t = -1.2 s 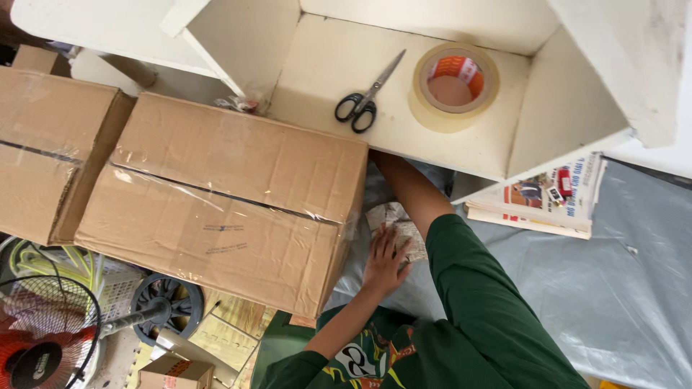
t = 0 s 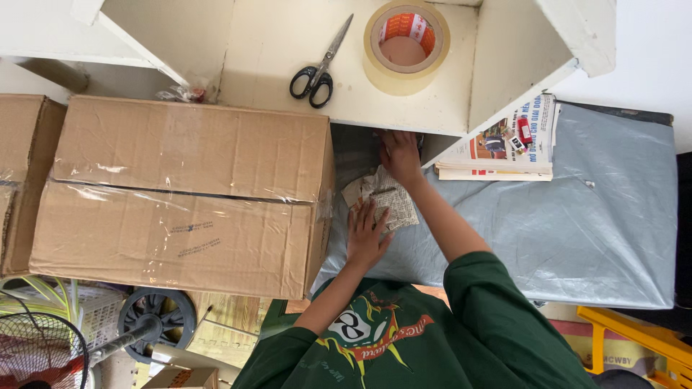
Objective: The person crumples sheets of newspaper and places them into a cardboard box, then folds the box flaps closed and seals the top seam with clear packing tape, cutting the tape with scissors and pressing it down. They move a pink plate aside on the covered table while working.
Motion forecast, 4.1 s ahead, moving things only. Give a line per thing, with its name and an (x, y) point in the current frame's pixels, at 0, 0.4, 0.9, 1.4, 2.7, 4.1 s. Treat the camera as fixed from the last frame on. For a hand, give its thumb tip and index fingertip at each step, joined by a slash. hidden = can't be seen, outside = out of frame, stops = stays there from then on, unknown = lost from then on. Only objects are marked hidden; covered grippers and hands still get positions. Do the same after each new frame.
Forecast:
crumpled newspaper piece: (383, 202) (374, 192) (386, 138) (381, 143) (391, 138) (391, 138)
taped cardboard box: (184, 197) (184, 197) (184, 197) (184, 197) (206, 179) (235, 179)
left hand: (390, 234)/(386, 209) (374, 221)/(372, 208) (386, 172)/(378, 158) (376, 153)/(379, 143) (160, 200)/(137, 173) (184, 169)/(149, 136)
right hand: (385, 149)/(382, 130) (381, 210)/(397, 194) (396, 134)/(400, 111) (373, 145)/(379, 114) (329, 179)/(337, 139) (351, 212)/(355, 171)

